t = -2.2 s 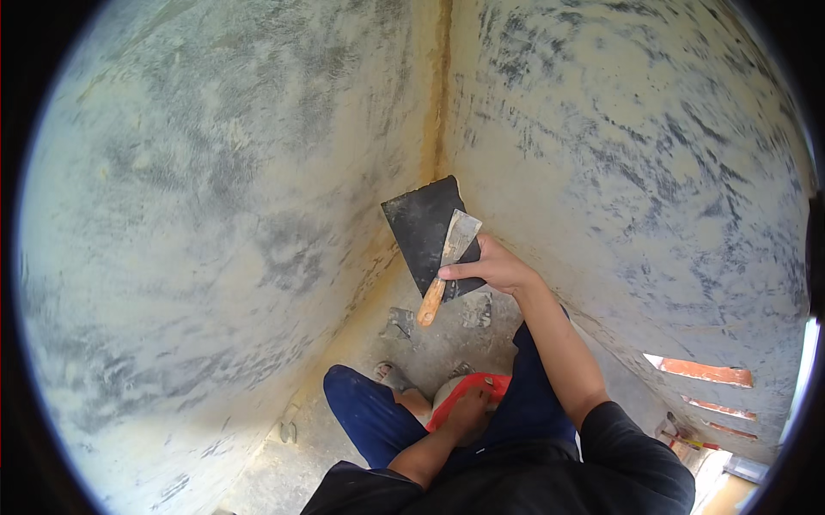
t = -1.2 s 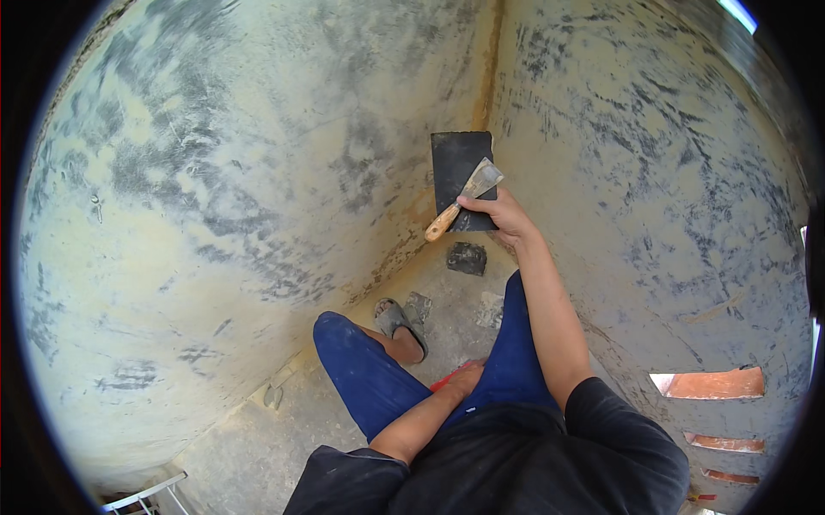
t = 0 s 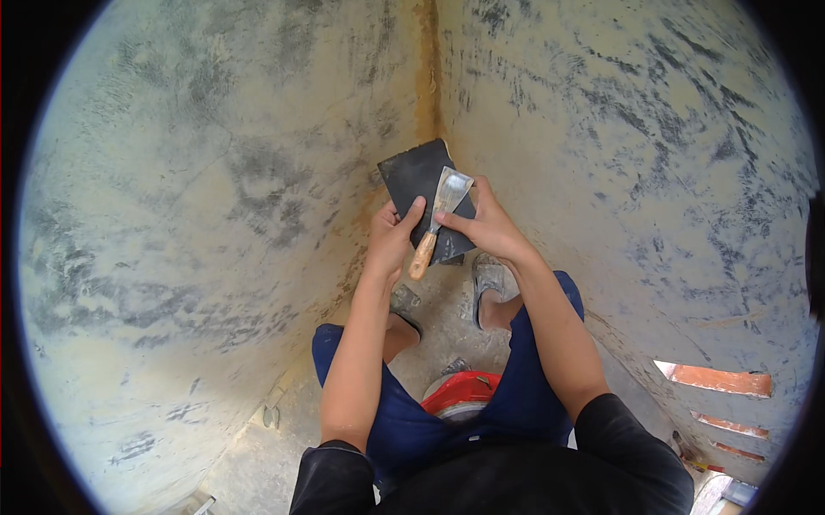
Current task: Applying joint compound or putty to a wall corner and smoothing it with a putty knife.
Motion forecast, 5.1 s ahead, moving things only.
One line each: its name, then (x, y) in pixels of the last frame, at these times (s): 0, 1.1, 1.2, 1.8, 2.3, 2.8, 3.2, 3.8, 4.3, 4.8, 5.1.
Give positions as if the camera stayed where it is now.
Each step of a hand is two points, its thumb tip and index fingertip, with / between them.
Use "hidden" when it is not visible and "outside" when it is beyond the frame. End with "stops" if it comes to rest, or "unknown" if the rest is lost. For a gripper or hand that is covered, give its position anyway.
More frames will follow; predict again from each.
black rectangular trowel: (423, 200) (465, 184) (441, 197) (419, 256) (416, 225) (415, 223) (406, 219) (376, 204) stops
putty knife with wooden handle: (438, 219) (514, 184) (502, 177) (442, 201) (415, 169) (412, 164) (408, 161) stops
left hand: (418, 196)/(425, 195) (458, 183)/(447, 182) (433, 190)/(423, 185) (421, 252)/(413, 239) (426, 202)/(418, 202) (422, 196)/(414, 203) (407, 191)/(398, 202) (368, 198)/(371, 189) (368, 188)/(369, 179) stops
right hand: (438, 214)/(458, 180) (510, 176)/(523, 174) (498, 171)/(510, 171) (426, 166)/(437, 161) (414, 138)/(417, 136) (408, 147)/(416, 132) stops

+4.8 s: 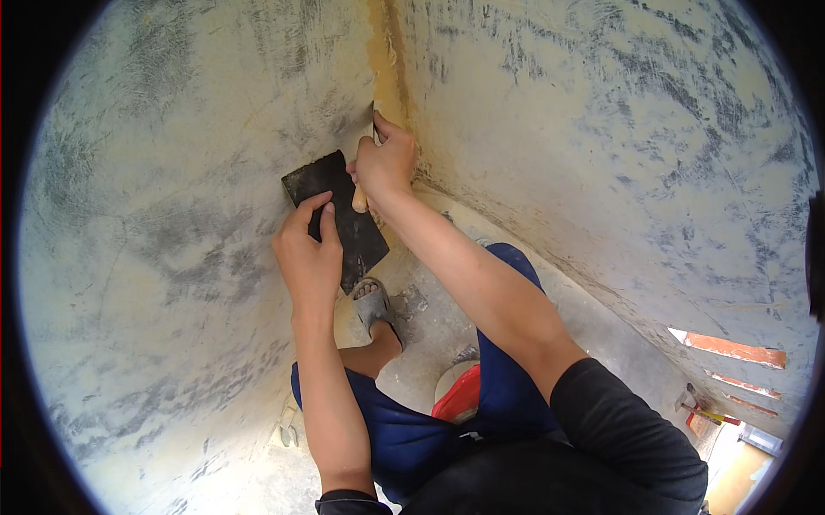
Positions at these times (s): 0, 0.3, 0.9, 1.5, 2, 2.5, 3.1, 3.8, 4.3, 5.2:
black rectangular trowel: (339, 220) (338, 219) (342, 219) (345, 225) (344, 223) (345, 225) (364, 229) (384, 228) stops
left hand: (329, 206)/(326, 195) (329, 205)/(326, 193) (333, 206)/(328, 195) (333, 208)/(331, 196) (333, 209)/(333, 198) (334, 210)/(332, 198) (361, 217)/(351, 202) (381, 207)/(369, 205) (377, 203)/(367, 200) (380, 196)/(371, 201)
right hand: (368, 140)/(376, 114) (367, 136)/(374, 110) (375, 129)/(381, 103) (364, 143)/(370, 112) (368, 139)/(371, 108) (369, 140)/(373, 108) (370, 147)/(370, 119) (372, 125)/(373, 120) (372, 123)/(371, 117) (377, 119)/(377, 113)

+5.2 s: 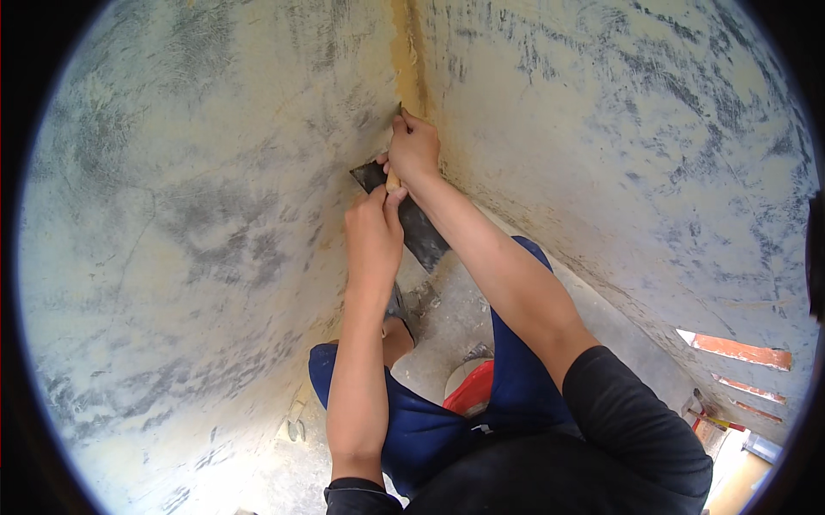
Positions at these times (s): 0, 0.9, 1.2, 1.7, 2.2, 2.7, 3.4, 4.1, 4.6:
black rectangular trowel: (405, 216) (409, 224) (412, 213) (414, 213) (418, 209) (421, 205) (417, 196) (412, 209) (421, 201)
putty knife with wooden handle: (396, 148) (396, 156) (399, 147) (400, 147) (404, 144) (407, 141) (408, 135) (402, 143) (410, 135)
left hand: (399, 190)/(389, 195) (401, 196)/(393, 204) (403, 184)/(396, 191) (405, 183)/(398, 190) (410, 180)/(402, 188) (414, 178)/(406, 188) (409, 169)/(403, 179) (406, 180)/(398, 191) (414, 173)/(407, 184)
right hand: (396, 117)/(395, 111) (396, 120)/(389, 122) (398, 117)/(390, 122) (403, 117)/(397, 116) (405, 114)/(397, 117) (406, 111)/(397, 120) (409, 105)/(399, 111) (401, 113)/(395, 115) (410, 107)/(405, 107)

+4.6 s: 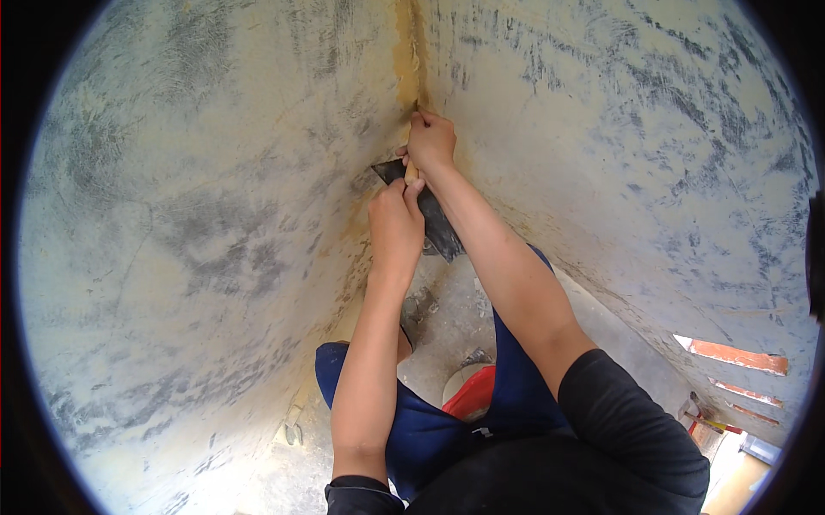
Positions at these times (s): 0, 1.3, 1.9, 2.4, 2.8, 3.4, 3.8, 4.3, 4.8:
black rectangular trowel: (424, 210) (421, 209) (448, 230) (426, 172) (432, 148) (414, 175) (414, 178) (418, 168) (396, 176)
putty knife with wooden handle: (414, 143) (411, 145) (422, 163) (446, 182) (437, 154) (422, 150) (419, 152) (406, 154) (406, 153)
left hand: (417, 182)/(410, 193) (421, 181)/(412, 192) (445, 207)/(428, 209) (427, 140)/(419, 170) (426, 119)/(426, 142) (415, 133)/(407, 172) (423, 136)/(415, 166) (409, 138)/(402, 168) (403, 148)/(388, 166)
right hand: (414, 115)/(409, 114) (417, 119)/(407, 125) (410, 145)/(412, 127) (439, 173)/(433, 152) (443, 184)/(446, 161) (424, 162)/(428, 151) (426, 162)/(412, 156) (410, 164)/(403, 155) (410, 163)/(407, 147)

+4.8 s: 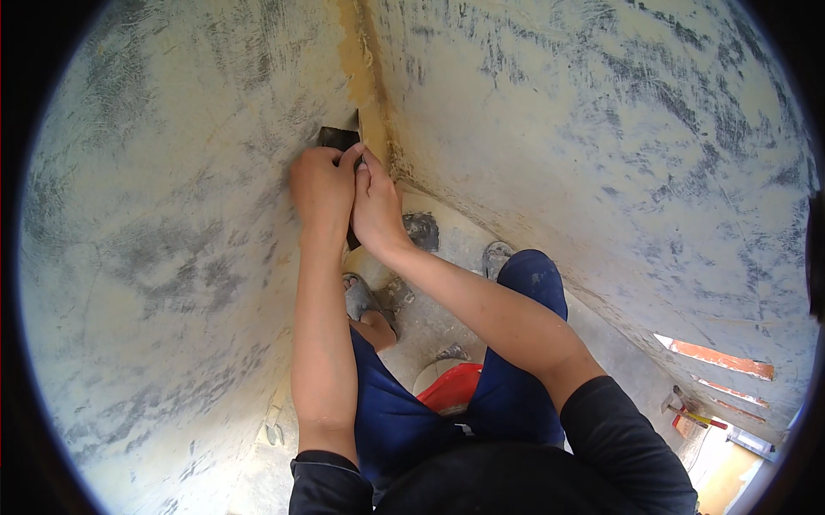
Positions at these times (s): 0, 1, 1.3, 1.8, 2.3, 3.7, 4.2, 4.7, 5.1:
black rectangular trowel: (351, 178) (331, 199) (334, 199) (334, 198) (335, 201) (337, 201) (342, 204) (340, 207) (336, 211)
putty knife with wooden handle: (361, 153) (364, 155) (367, 150) (375, 140) (364, 149) (368, 145) (378, 138) (365, 147) (373, 139)
left hand: (358, 148)/(343, 167) (335, 161)/(321, 168) (336, 160)/(322, 166) (336, 161)/(321, 166) (337, 161)/(323, 167) (336, 163)/(322, 168) (341, 167)/(333, 173) (340, 170)/(331, 177) (335, 176)/(327, 181)
right hand: (364, 165)/(363, 146) (363, 169)/(368, 150) (369, 155)/(375, 137) (375, 146)/(374, 135) (368, 157)/(370, 141) (365, 157)/(363, 143) (377, 142)/(373, 132) (365, 154)/(366, 135) (371, 145)/(369, 131)

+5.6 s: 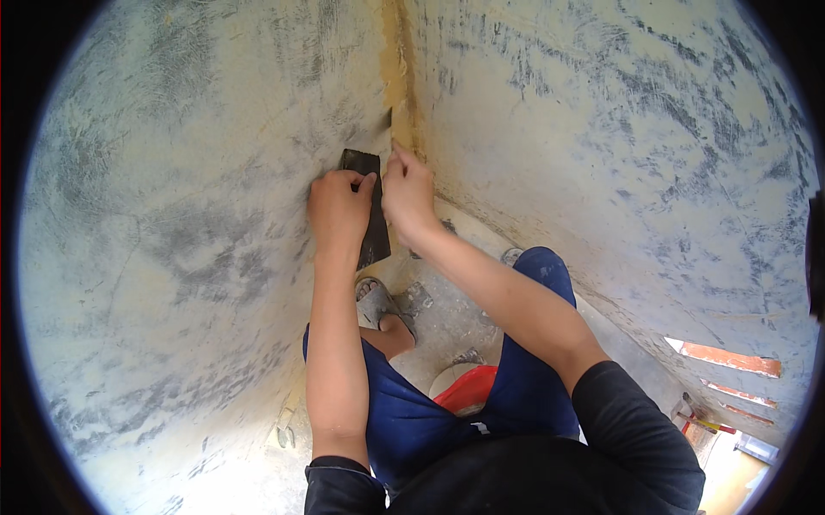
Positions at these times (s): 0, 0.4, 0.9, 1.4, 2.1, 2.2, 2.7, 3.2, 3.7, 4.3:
putty knife with wooden handle: (393, 149) (403, 140) (389, 146) (391, 147) (404, 134) (398, 139) (387, 145) (396, 136) (410, 127) (389, 145)
right hand: (395, 157)/(393, 141) (405, 142)/(400, 131) (395, 150)/(394, 136) (392, 155)/(390, 142) (405, 141)/(407, 125) (402, 142)/(403, 129) (389, 154)/(385, 140) (397, 150)/(390, 138) (402, 134)/(403, 121) (393, 148)/(393, 134)

